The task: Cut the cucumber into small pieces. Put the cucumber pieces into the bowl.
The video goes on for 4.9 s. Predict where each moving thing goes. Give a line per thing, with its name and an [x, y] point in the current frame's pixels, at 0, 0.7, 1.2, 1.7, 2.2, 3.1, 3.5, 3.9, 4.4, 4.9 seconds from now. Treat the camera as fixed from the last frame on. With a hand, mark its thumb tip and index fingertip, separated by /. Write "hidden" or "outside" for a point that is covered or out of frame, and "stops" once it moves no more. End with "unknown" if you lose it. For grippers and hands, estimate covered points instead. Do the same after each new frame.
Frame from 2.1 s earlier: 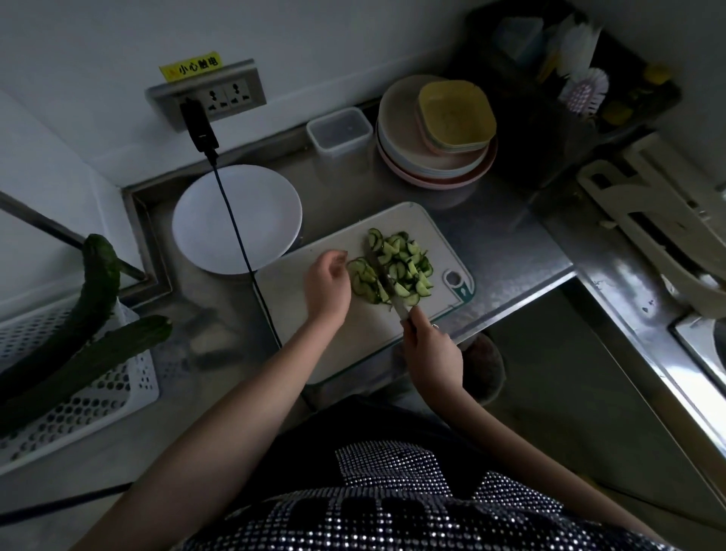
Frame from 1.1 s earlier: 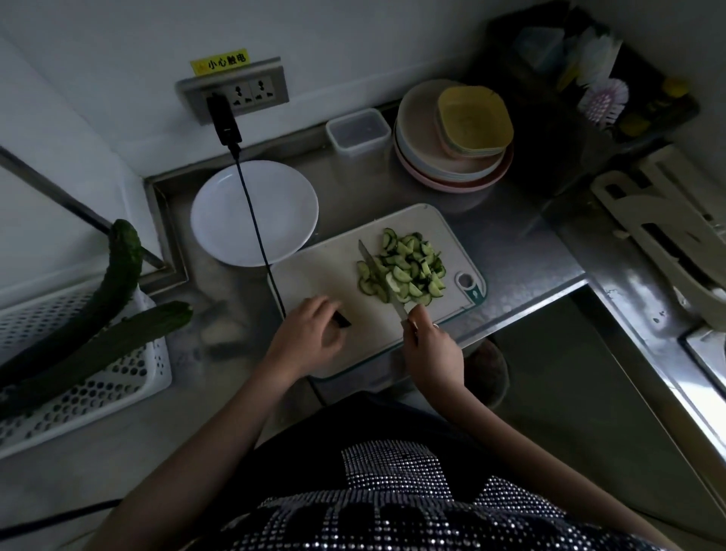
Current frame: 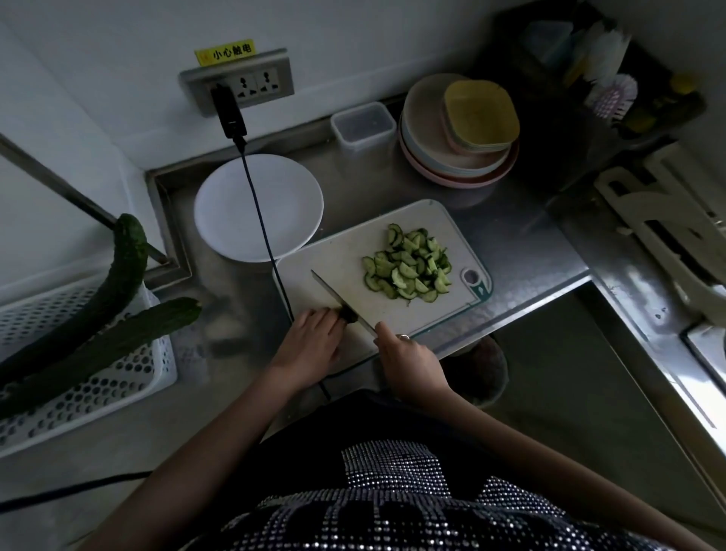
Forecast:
kitchen knife with black handle: [346, 304] [357, 304] [350, 308] [363, 298] [386, 312] [475, 261] [450, 250] [446, 238] [471, 252] [468, 262]
shallow white bowl: [259, 208] [259, 208] [259, 208] [259, 208] [259, 208] [259, 208] [259, 208] [260, 208] [315, 193] [314, 193]
dark green cucumber end piece: [347, 315] [347, 314] [346, 313] [352, 308] [353, 305] [354, 301] hidden hidden hidden hidden
left hand: [331, 353]/[337, 324] [337, 345]/[336, 322] [334, 350]/[336, 323] [342, 345]/[345, 322] [370, 330]/[369, 293] [349, 318]/[350, 299] [378, 295]/[371, 289] [311, 236]/[311, 208] [350, 253]/[362, 218] [451, 291]/[441, 242]
right hand: [374, 342]/[381, 338] [382, 343]/[388, 342] [378, 346]/[384, 343] [388, 335]/[397, 340] [407, 329]/[412, 307] [482, 284]/[477, 275] [467, 285]/[461, 279] [464, 271]/[457, 270] [479, 276]/[482, 285] [469, 274]/[458, 283]

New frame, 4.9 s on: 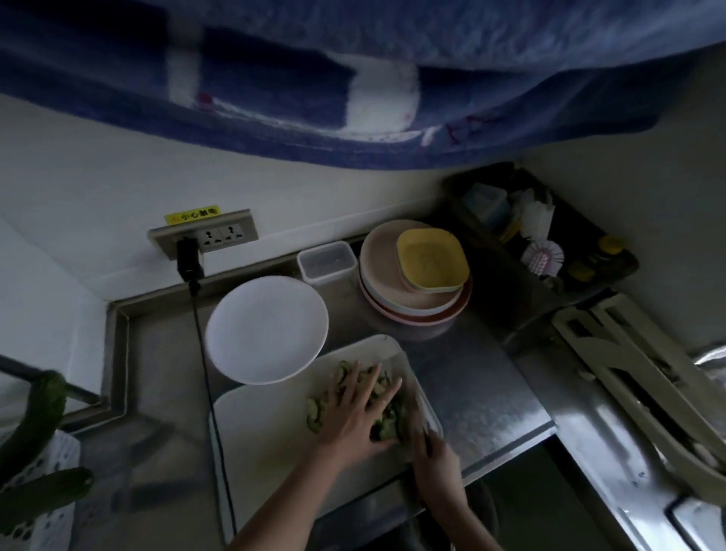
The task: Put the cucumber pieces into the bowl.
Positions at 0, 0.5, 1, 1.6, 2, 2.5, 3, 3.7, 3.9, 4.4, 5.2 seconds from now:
kitchen knife with black handle: [414, 411] [396, 397] [318, 328] [307, 303] [339, 317] [392, 348] [370, 400] [331, 338] [298, 317] [302, 309] [304, 310]
pile of cucumber slices: [358, 403] [352, 402] [311, 311] [248, 318] [263, 321] stops
left hand: [395, 445]/[390, 384] [397, 392]/[390, 366] [314, 317]/[310, 302] [300, 314]/[295, 299] [272, 341]/[270, 320] [373, 449]/[334, 387] [362, 393]/[329, 365] [327, 311]/[306, 289] [288, 302]/[271, 280] [278, 312]/[266, 288] [303, 316]/[276, 304]
right hand: [413, 427]/[404, 435] [402, 425]/[391, 429] [326, 340]/[314, 361] [318, 319]/[306, 340] [349, 339]/[341, 359] [410, 358]/[409, 373] [382, 412]/[383, 432] [336, 351]/[332, 374] [303, 330]/[298, 353] [310, 322]/[306, 344] [317, 325]/[307, 343]

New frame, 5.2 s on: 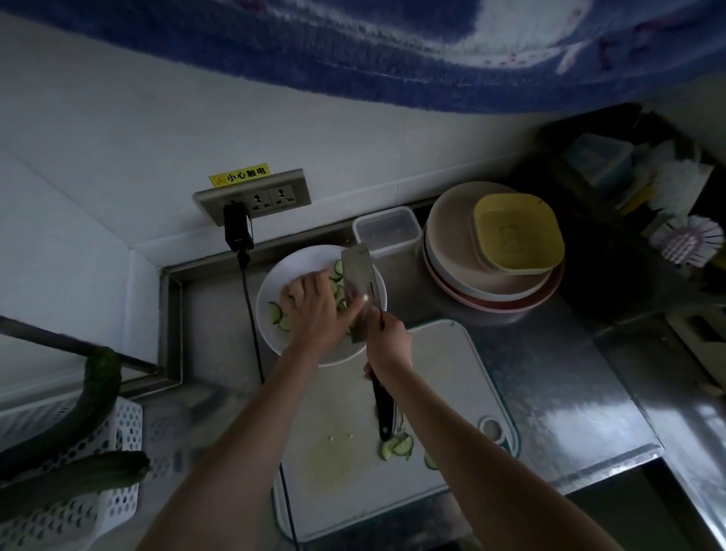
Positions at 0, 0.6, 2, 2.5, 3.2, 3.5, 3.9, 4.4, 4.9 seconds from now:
kitchen knife with black handle: [362, 290] [391, 316] [425, 462] [418, 439] [369, 320] [355, 319] [438, 309] [449, 391] [420, 417]
left hand: [361, 297]/[330, 280] [337, 333]/[335, 317] [402, 411]/[399, 384] [409, 425]/[413, 400] [357, 308]/[355, 281] [306, 296]/[311, 273] [370, 397]/[368, 371] [390, 457]/[380, 406] [377, 422]/[366, 400]
right hand: [376, 308]/[364, 326] [411, 334]/[406, 353] [416, 501]/[405, 490] [389, 480]/[376, 464] [362, 355]/[338, 368] [364, 341]/[348, 366] [443, 331]/[426, 358] [462, 415]/[459, 448] [434, 446]/[423, 476]

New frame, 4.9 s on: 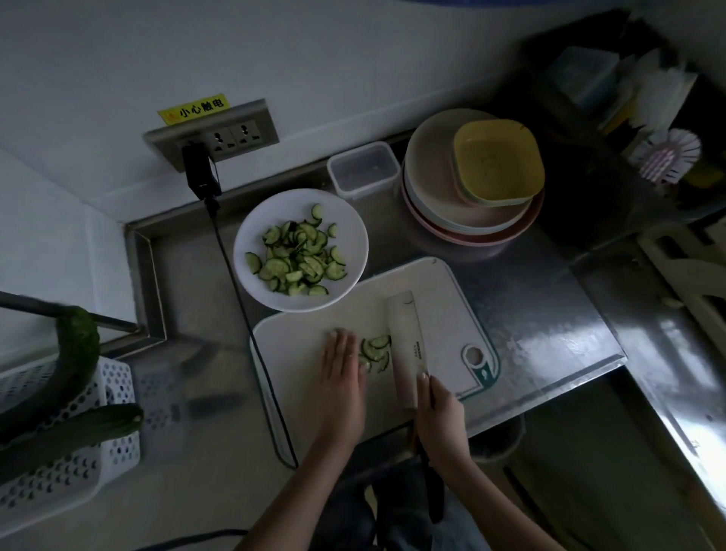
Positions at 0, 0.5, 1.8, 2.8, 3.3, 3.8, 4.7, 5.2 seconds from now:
kitchen knife with black handle: [406, 350] [376, 321] [393, 266] [408, 277] [390, 266] [372, 255] [387, 256] [389, 267]
dark green cucumber end piece: hidden hidden [294, 228] [361, 242] [407, 265] [446, 286] stops
left hand: [366, 358]/[354, 340] [383, 338]/[362, 305] [294, 238]/[290, 223] [363, 251]/[365, 237] [442, 284]/[449, 281] [358, 283]/[367, 269] [315, 286]/[279, 257] [282, 237]/[279, 236]
right hand: [421, 375]/[412, 401] [387, 360]/[368, 371] [406, 286]/[398, 315] [423, 296]/[413, 324] unknown

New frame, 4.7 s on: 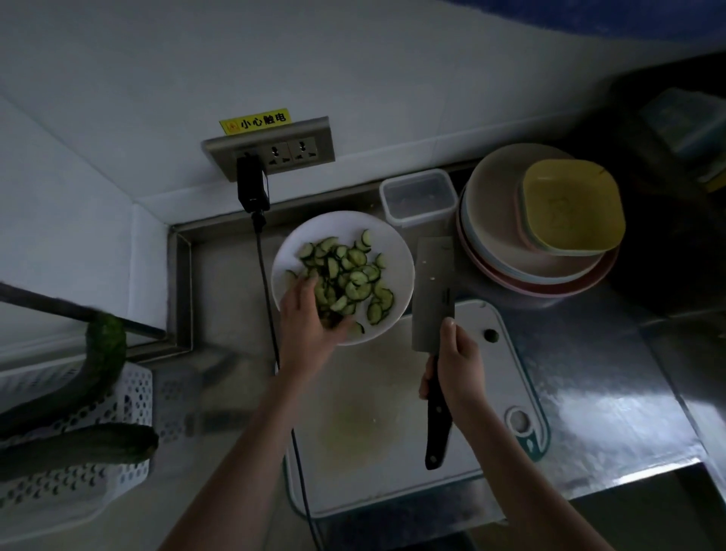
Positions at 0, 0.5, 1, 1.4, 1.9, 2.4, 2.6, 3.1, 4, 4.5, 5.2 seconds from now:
kitchen knife with black handle: [434, 295] [436, 309] [442, 331] [455, 345] [454, 350] [531, 330] [522, 333] [531, 345] [514, 374] [483, 352] [427, 437]
white cutting board with green rim: [408, 407] [408, 407] [408, 407] [408, 407] [408, 407] [406, 411] [416, 413] [428, 412] [427, 410] [427, 413] [475, 418]
left hand: [351, 316]/[317, 279] [325, 261]/[321, 258] [334, 313]/[298, 286] [286, 311]/[282, 316] [272, 311]/[264, 307] [307, 381]/[274, 354] [316, 392]/[286, 359] [325, 412]/[297, 374] [438, 367]/[432, 363] [333, 420]/[299, 388] [360, 440]/[349, 402]
right hand: [446, 319]/[429, 347] [449, 332]/[431, 357] [453, 355]/[436, 381] [466, 370]/[447, 394] [466, 380]/[455, 409] [556, 383]/[548, 394] [549, 385]/[546, 390] [550, 387]/[548, 386] [539, 413]/[537, 428] [541, 399]/[517, 357] [454, 477]/[459, 496]

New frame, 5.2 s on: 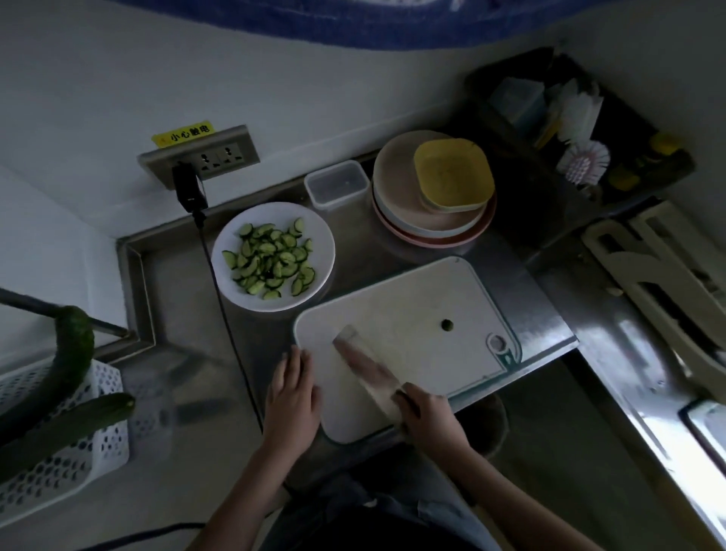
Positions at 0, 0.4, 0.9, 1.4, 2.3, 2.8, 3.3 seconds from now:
kitchen knife with black handle: [370, 370] [487, 296] [478, 306] [531, 383] [503, 387] [452, 322] [447, 320]
white cutting board with green rim: [404, 345] [420, 345] stops
left hand: [318, 387]/[306, 363] [357, 414]/[321, 366] [374, 416]/[337, 366] [373, 418]/[337, 368] [374, 419]/[338, 373] [359, 383]/[333, 344] [354, 405]/[332, 371]
right hand: [395, 395]/[400, 409] [513, 332]/[509, 329] [524, 314]/[506, 301] [591, 385]/[568, 374] [565, 382]/[546, 371] [482, 324]/[491, 331] [481, 319]/[511, 291]

